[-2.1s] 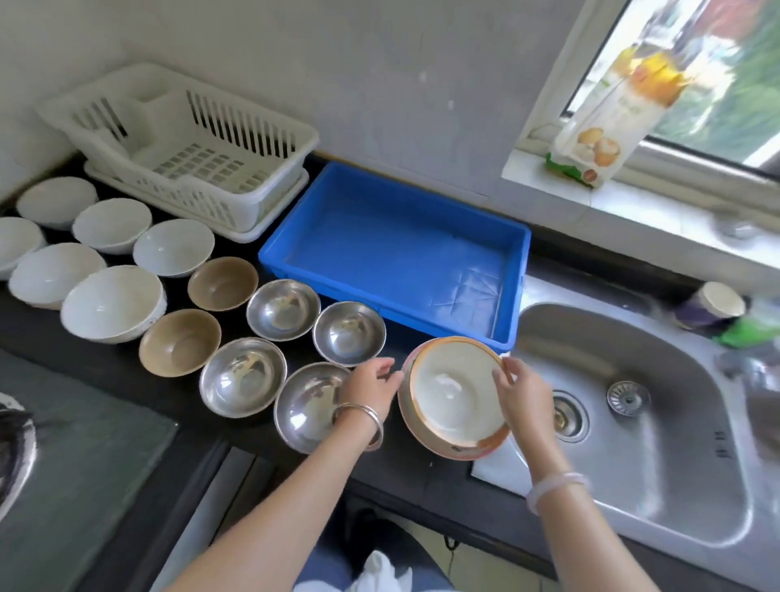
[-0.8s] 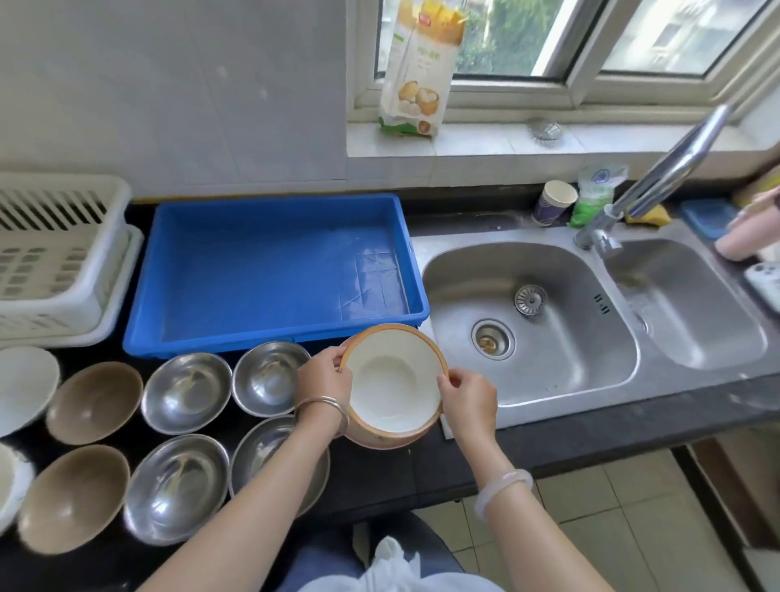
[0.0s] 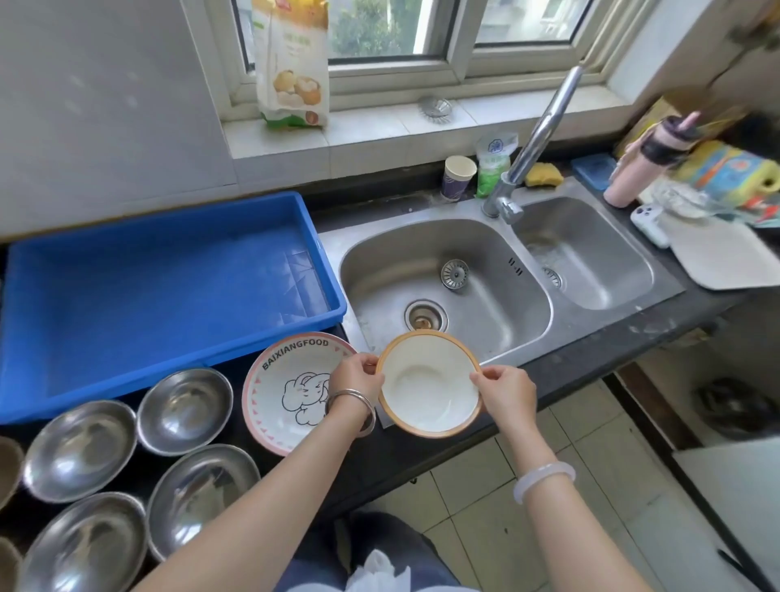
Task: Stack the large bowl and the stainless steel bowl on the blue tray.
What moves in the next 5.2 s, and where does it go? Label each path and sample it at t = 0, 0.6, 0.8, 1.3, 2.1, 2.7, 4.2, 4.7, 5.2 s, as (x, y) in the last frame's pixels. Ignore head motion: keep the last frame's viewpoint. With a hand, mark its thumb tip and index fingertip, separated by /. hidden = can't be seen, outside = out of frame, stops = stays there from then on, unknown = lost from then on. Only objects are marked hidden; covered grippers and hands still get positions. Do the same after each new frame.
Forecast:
pink-rimmed elephant bowl: (302, 393) (302, 393) (302, 393) (308, 394) (255, 346) (113, 297) (90, 280) stops
left hand: (383, 374)/(383, 362) (384, 378)/(383, 366) (371, 372)/(368, 356) (281, 397)/(260, 382) (185, 357)/(186, 356) (55, 332)/(68, 312) (55, 317)/(67, 314) (66, 323)/(76, 317) (295, 337)/(298, 328)
right hand: (474, 371)/(473, 378) (470, 376)/(470, 379) (476, 364)/(477, 358) (333, 343)/(341, 348) (311, 305)/(302, 306) (190, 282)/(192, 278) (151, 280)/(156, 281) (152, 269)/(154, 279) (357, 303)/(348, 304)

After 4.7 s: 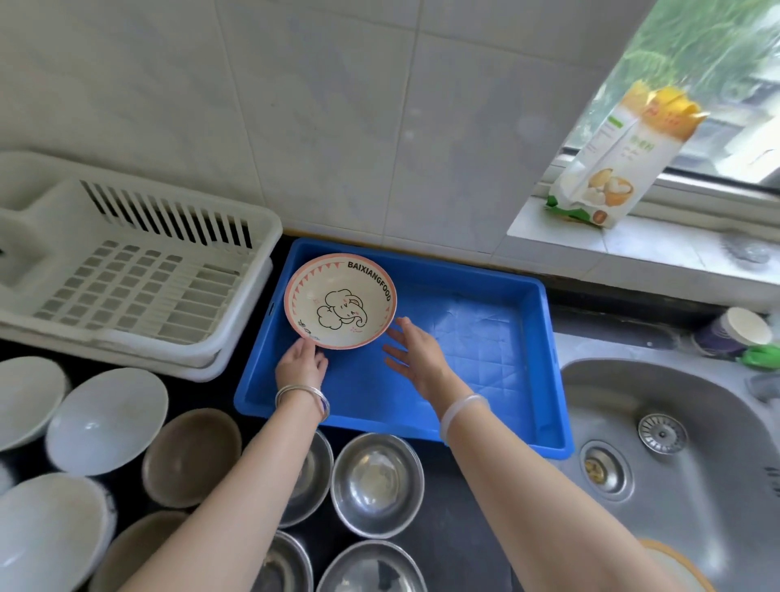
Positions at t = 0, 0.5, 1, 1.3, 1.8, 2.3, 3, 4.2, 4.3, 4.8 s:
white bowl with orange rim: (676, 571) (676, 571) outside (642, 579) (466, 393) (354, 293) (343, 295) stops
stainless steel bowl: (378, 485) (378, 485) (378, 485) (378, 485) (378, 485) (378, 485) (378, 485) (380, 482) (380, 485) (427, 500)
stainless steel bowl: (370, 570) (370, 570) (370, 570) (370, 570) (370, 570) (370, 570) (370, 570) (370, 570) outside (396, 568)
left hand: (315, 339)/(321, 334) (528, 480)/(523, 462) outside/(595, 555) (588, 544)/(584, 520) (404, 387)/(405, 391) (304, 292)/(303, 286) (293, 301)/(295, 287) (347, 555)/(348, 528) (347, 561)/(353, 534) (361, 539)/(362, 527)
right hand: (400, 319)/(389, 321) (616, 479)/(597, 467) outside (708, 574)/(699, 568) (519, 373)/(521, 376) (400, 279)/(397, 284) (390, 288)/(387, 286) (413, 475)/(408, 468) (417, 478)/(406, 476) (471, 497)/(456, 502)

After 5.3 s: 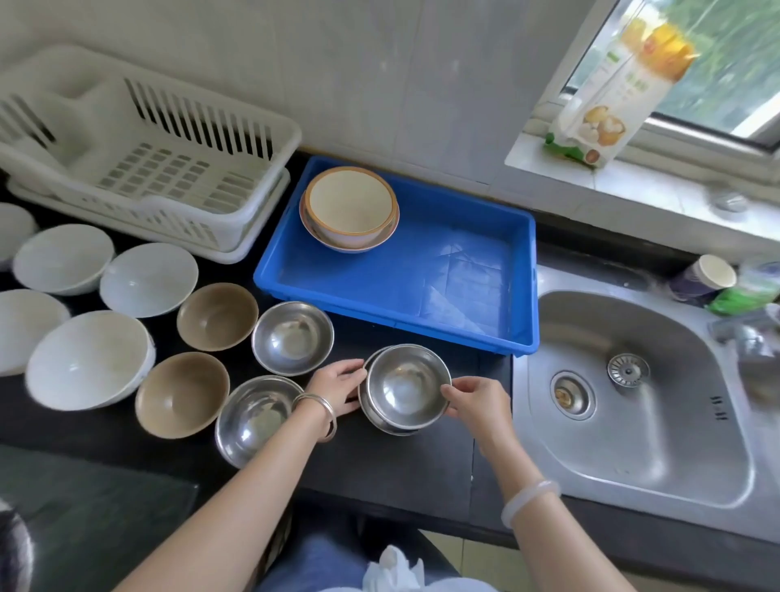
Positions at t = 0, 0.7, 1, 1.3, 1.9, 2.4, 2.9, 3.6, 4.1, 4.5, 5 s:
stainless steel bowl: (408, 386) (405, 388) (425, 343) (453, 269) (441, 239) (437, 224) stops
stainless steel bowl: (396, 398) (405, 397) (424, 352) (450, 276) (439, 246) (435, 230) stops
stainless steel bowl: (292, 338) (292, 338) (292, 338) (292, 338) (292, 338) (292, 338) (292, 338) (292, 338) (294, 336) (298, 340) (301, 396)
stainless steel bowl: (258, 421) (258, 421) (258, 421) (258, 421) (258, 421) (258, 421) (258, 421) (258, 421) (267, 420) (278, 418) (297, 416)
left hand: (366, 373)/(366, 362) (372, 381)/(376, 369) (387, 331)/(388, 322) (418, 256)/(417, 259) (413, 231)/(415, 235) (414, 228)/(416, 234) (414, 228)/(415, 233) (349, 326)/(346, 311) (242, 444)/(224, 420) (243, 450)/(234, 426) (253, 423)/(260, 417)
right hand: (443, 386)/(440, 390) (437, 393)/(440, 385) (458, 345)/(453, 339) (482, 276)/(478, 274) (466, 243)/(466, 247) (462, 228)/(461, 232) (469, 225)/(459, 230) (402, 301)/(392, 308) (323, 338)/(323, 334) (336, 342)/(324, 337) (339, 374)/(333, 379)

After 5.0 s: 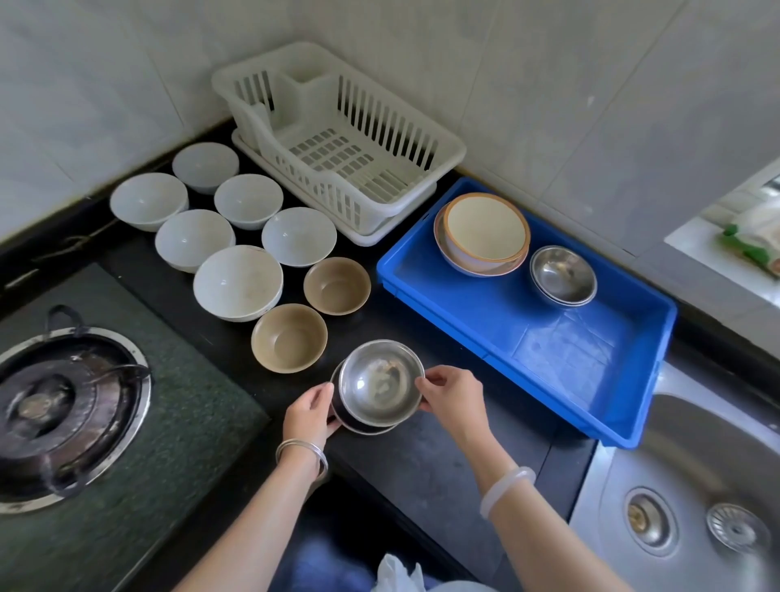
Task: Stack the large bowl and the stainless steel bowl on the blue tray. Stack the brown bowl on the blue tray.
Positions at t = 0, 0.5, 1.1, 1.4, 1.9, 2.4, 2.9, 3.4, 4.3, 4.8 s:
stainless steel bowl: (381, 382) (376, 391) (448, 339) (547, 288) (577, 265) (570, 268) stops
stainless steel bowl: (366, 399) (376, 396) (448, 342) (547, 291) (576, 269) (569, 271) stops
brown bowl: (336, 286) (336, 286) (336, 286) (336, 286) (336, 286) (336, 286) (336, 286) (336, 286) (336, 281) (305, 331)
brown bowl: (289, 338) (289, 338) (289, 338) (289, 338) (289, 338) (289, 338) (289, 338) (289, 338) (297, 347) (303, 352)
left hand: (331, 387)/(338, 385) (342, 393)/(346, 386) (411, 330)/(417, 322) (513, 279)/(516, 272) (549, 260)/(553, 257) (545, 266)/(545, 265) (546, 271)/(536, 260) (416, 311)/(420, 301) (261, 364)/(257, 339) (255, 336)/(266, 337)
right hand: (421, 378)/(414, 380) (413, 387)/(417, 384) (483, 345)/(477, 339) (579, 306)/(575, 301) (606, 282)/(600, 281) (601, 285)/(592, 283) (610, 287)/(610, 285) (488, 313)/(474, 315) (367, 295)/(356, 287) (342, 322)/(337, 320)

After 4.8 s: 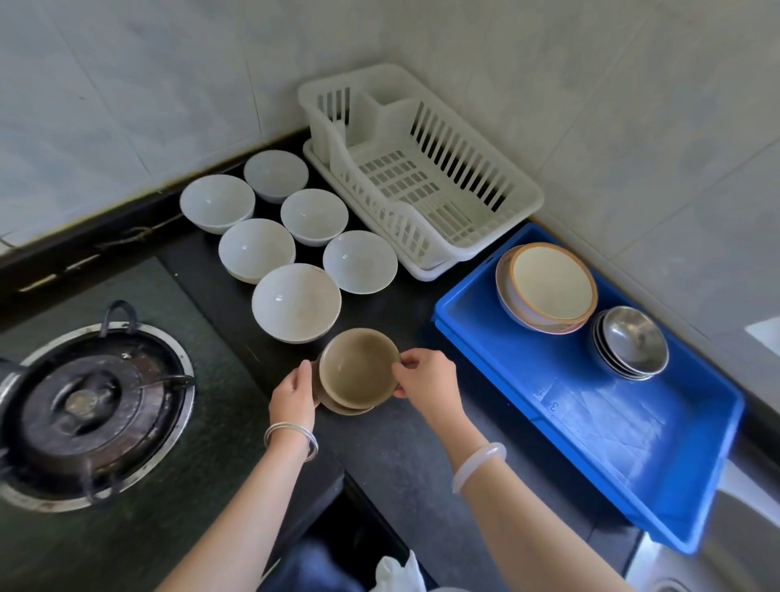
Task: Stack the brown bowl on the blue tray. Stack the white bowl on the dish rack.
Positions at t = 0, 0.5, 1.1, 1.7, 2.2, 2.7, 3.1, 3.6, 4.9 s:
brown bowl: (360, 367) (351, 375) (496, 353) (671, 423) (679, 404) (679, 394) stops
brown bowl: (347, 383) (351, 380) (491, 358) (662, 425) (674, 407) (677, 396) stops
white ceramic bowl: (360, 261) (360, 261) (360, 261) (360, 261) (360, 261) (360, 261) (360, 261) (360, 261) (324, 269)
left hand: (306, 362)/(314, 363) (316, 379)/(321, 367) (465, 340)/(468, 335) (641, 410)/(643, 406) (654, 401)/(663, 400) (658, 395)/(671, 399) (645, 395)/(631, 387) (502, 347)/(497, 332) (256, 318)/(259, 307)
right hand: (396, 363)/(391, 359) (386, 371)/(389, 357) (531, 365)/(521, 352) (679, 463)/(672, 450) (673, 440)/(676, 429) (682, 426)/(671, 412) (686, 430)/(665, 425) (545, 356)/(529, 353) (363, 279)/(356, 282)

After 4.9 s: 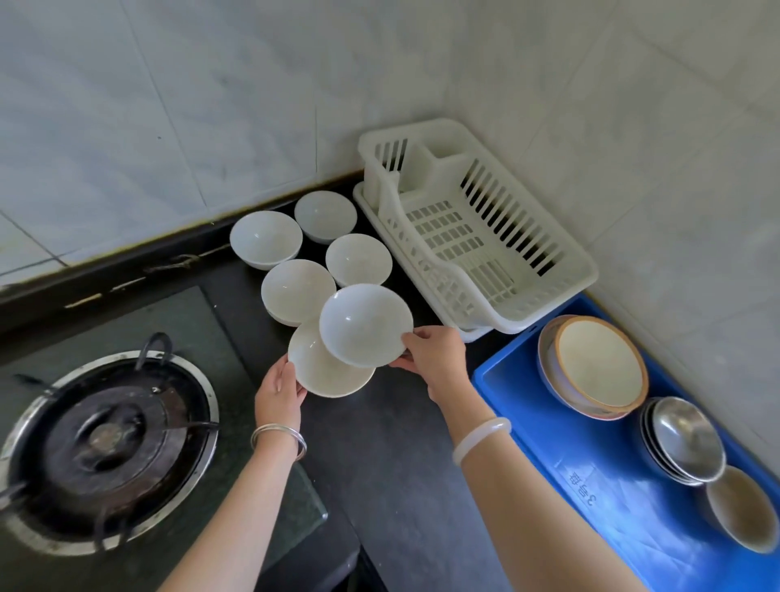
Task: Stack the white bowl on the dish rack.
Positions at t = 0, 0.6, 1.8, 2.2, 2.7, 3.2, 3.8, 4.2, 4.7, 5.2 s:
white ceramic bowl: (366, 325) (336, 353) (450, 203) (461, 193) stops
white ceramic bowl: (327, 361) (335, 360) (447, 216) (457, 205) stops
white ceramic bowl: (358, 261) (358, 261) (358, 261) (358, 261) (358, 261) (358, 261) (358, 261) (358, 261) (362, 251) (302, 282)
left hand: (291, 366)/(294, 352) (298, 364)/(296, 351) (413, 195)/(411, 198) (432, 187)/(432, 195) (432, 193)/(432, 198) (434, 189)/(437, 196) (382, 198)/(384, 199) (296, 288)/(281, 266) (268, 305)/(262, 283) (254, 291)/(267, 288)
right hand: (404, 340)/(398, 342) (378, 355)/(373, 357) (483, 217)/(477, 212) (488, 200)/(484, 204) (482, 211)/(479, 216) (491, 204)/(481, 213) (439, 216)/(422, 220) (381, 275)/(386, 276) (383, 270)/(381, 261) (336, 280)/(332, 278)

